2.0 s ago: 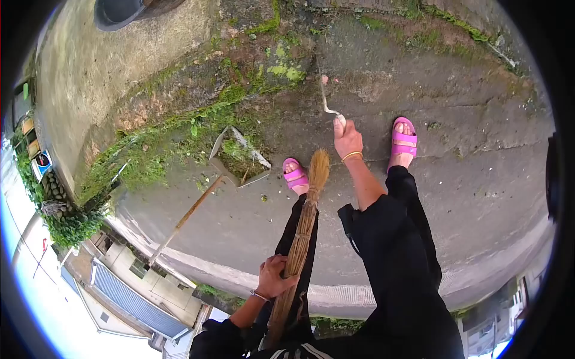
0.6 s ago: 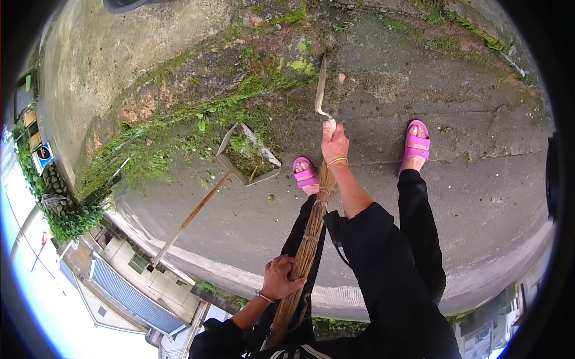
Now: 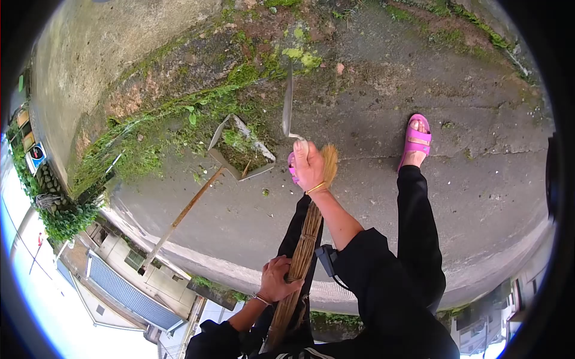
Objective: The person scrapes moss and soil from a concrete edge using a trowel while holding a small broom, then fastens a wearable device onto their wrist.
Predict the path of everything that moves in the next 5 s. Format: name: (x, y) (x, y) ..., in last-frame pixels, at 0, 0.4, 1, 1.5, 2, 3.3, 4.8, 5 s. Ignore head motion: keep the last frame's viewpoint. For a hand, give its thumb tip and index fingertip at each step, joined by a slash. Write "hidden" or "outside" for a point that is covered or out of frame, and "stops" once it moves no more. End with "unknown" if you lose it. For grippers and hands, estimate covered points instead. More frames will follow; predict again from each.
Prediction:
metal trowel with wooden handle: (287, 115) (316, 118) (291, 109) (303, 81) outside outside (445, 21) (446, 29)
small straw broom: (305, 241) (304, 243) (304, 245) (304, 248) (330, 254) (346, 225) (343, 234) (346, 233)
left hand: (301, 283)/(294, 269) (300, 281)/(293, 266) (300, 282)/(292, 268) (302, 283)/(291, 264) (318, 308)/(308, 285) (329, 293)/(320, 267) stops
right hand: (294, 141)/(296, 149) (317, 133)/(318, 143) (307, 134)/(314, 139) (333, 106)/(352, 113) (410, 29)/(424, 40) (405, 4)/(408, 23) (454, 56)/(461, 70) (464, 75)/(467, 85)

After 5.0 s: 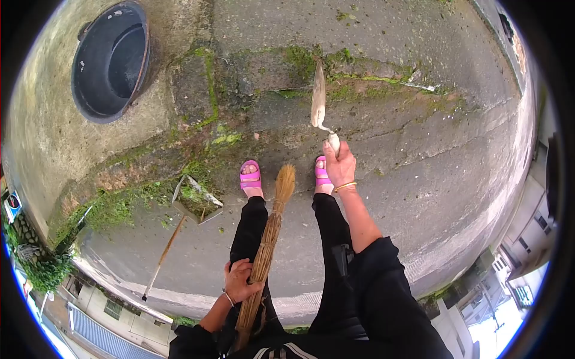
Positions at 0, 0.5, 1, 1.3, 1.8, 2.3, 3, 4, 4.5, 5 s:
metal trowel with wooden handle: (318, 106) (321, 93) (321, 95) (360, 155) (336, 227) (400, 183) (375, 126) (374, 82) (357, 84) (364, 91)
small straw broom: (266, 251) (268, 252) (275, 242) (322, 233) (358, 248) (330, 257) (295, 270) (304, 272) stops
left hand: (263, 287)/(257, 273) (268, 286)/(261, 273) (279, 277)/(271, 267) (325, 278)/(316, 253) (357, 267)/(357, 258) (329, 291)/(313, 265) (303, 297)/(302, 294) (314, 289)/(313, 288) stops
right hand: (328, 141)/(337, 142) (337, 137)/(342, 124) (352, 136)/(350, 119) (367, 206)/(368, 198) (350, 274)/(357, 259) (386, 217)/(389, 214) (375, 164)/(382, 156) (415, 104)/(412, 99) (385, 108)/(392, 99) (387, 117)/(397, 112)

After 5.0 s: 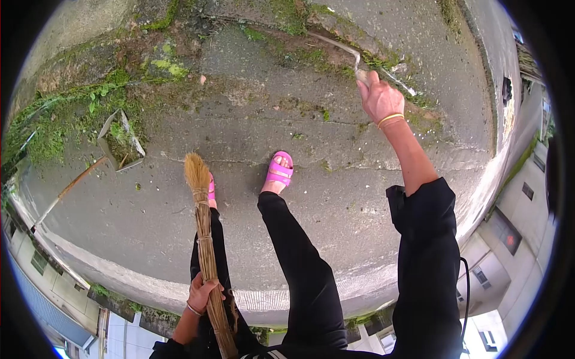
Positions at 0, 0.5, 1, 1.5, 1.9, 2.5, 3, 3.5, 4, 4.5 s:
metal trowel with wooden handle: (341, 47) (343, 46) (339, 76) (304, 87) (278, 32) (285, 43) (265, 50) (243, 86) (231, 78) (208, 105)
small straw broom: (207, 253) (210, 252) (211, 254) (208, 256) (205, 254) (201, 255) (199, 252) (196, 253) stops
left hand: (215, 280)/(215, 276) (219, 280)/(217, 277) (219, 280)/(218, 277) (216, 281)/(215, 277) (214, 281)/(213, 278) (210, 283)/(210, 279) (209, 284)/(210, 279) (205, 287)/(207, 280) stops
right hand: (360, 83)/(373, 83) (356, 82)/(367, 82) (346, 115)/(356, 112) (331, 123)/(329, 105) (307, 62)/(311, 45) (301, 78)/(310, 68) (267, 87)/(280, 88) (252, 108)/(268, 102) (242, 104)/(256, 99) (225, 132)/(225, 109)

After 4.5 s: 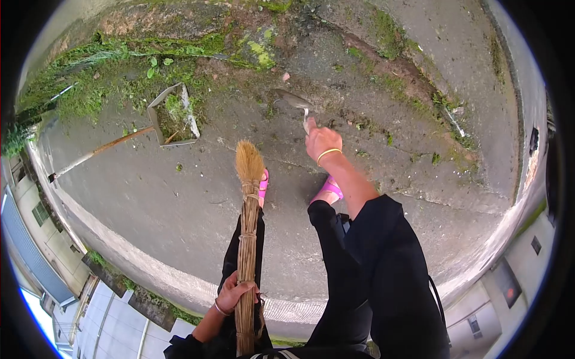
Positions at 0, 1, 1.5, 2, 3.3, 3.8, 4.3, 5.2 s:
metal trowel with wooden handle: (297, 102) (323, 85) (337, 82) (361, 106) (439, 138) (454, 130) (397, 134) (390, 108)
small straw broom: (247, 247) (241, 249) (242, 249) (246, 249) (276, 251) (280, 250) (309, 233) (252, 229)
left hand: (251, 284)/(251, 278) (247, 282)/(248, 276) (245, 284)/(248, 277) (250, 280)/(252, 274) (278, 281)/(276, 279) (284, 280)/(280, 279) (312, 277)/(305, 271) (254, 270)/(254, 264)
right hand: (309, 133)/(312, 111) (327, 125)/(336, 98) (348, 125)/(352, 102) (372, 148)/(377, 130) (419, 137)/(418, 143) (459, 165)/(460, 148) (378, 162)/(386, 158) (357, 126)/(361, 127)

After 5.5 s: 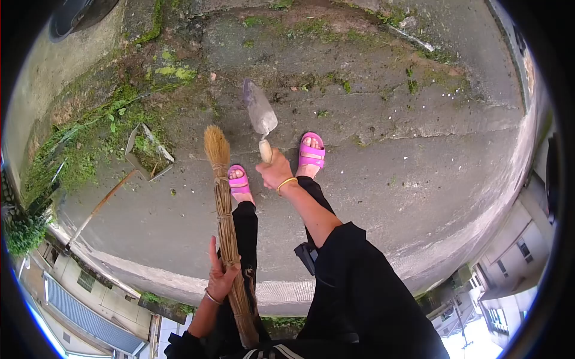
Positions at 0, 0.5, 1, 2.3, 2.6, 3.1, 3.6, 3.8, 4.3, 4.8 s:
metal trowel with wooden handle: (261, 115) (216, 242) (246, 296) (213, 256) (205, 251) (206, 256) (210, 257) (210, 255) (209, 248) (194, 255)
small straw broom: (226, 232) (239, 227) (426, 196) (379, 233) (346, 240) (343, 291) (382, 262) (357, 266) (426, 215) (367, 156)
left hand: (235, 264)/(219, 242) (238, 269)/(247, 270) (245, 285)/(254, 288) (220, 280)/(219, 285) (212, 273)/(211, 279) (207, 269)/(207, 274) (216, 279)/(215, 285) (219, 276)/(218, 282) (220, 273)/(219, 276) (209, 272)/(207, 276)
right hand: (258, 164)/(265, 162) (260, 262)/(252, 268) (423, 201)/(422, 192) (354, 275)/(379, 248) (331, 247)/(352, 240) (339, 290)/(338, 288) (367, 282)/(379, 258) (361, 257)/(357, 258) (412, 234)/(429, 212) (338, 190)/(379, 166)

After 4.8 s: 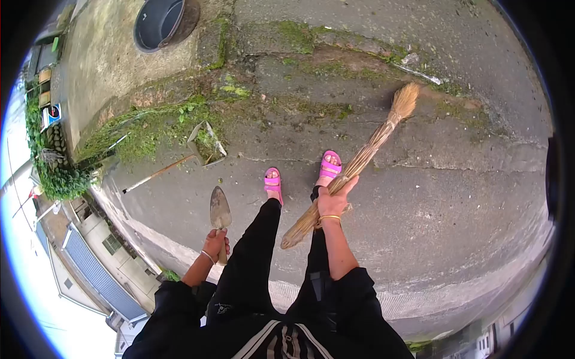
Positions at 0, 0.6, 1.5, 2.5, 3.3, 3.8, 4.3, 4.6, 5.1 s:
metal trowel with wooden handle: (220, 215) (141, 203) (133, 170) (136, 172) (189, 167) (231, 79) (232, 72) (222, 123) (225, 121)
small straw broom: (352, 169) (310, 191) (211, 190) (266, 201) (226, 184) (249, 175) stops
left hand: (226, 229)/(224, 233) (153, 198)/(150, 199) (141, 171)/(147, 177) (140, 175)/(147, 181) (188, 188)/(184, 180) (221, 100)/(217, 98) (222, 94)/(217, 90) (218, 138)/(213, 132) (216, 139)/(214, 134)
right hand: (325, 189)/(362, 178) (292, 204)/(321, 194) (211, 211)/(222, 188) (247, 213)/(276, 207) (216, 208)/(235, 192) (227, 200)/(252, 189) (222, 194)/(248, 185) (226, 196)/(251, 183) (228, 196)/(253, 184)

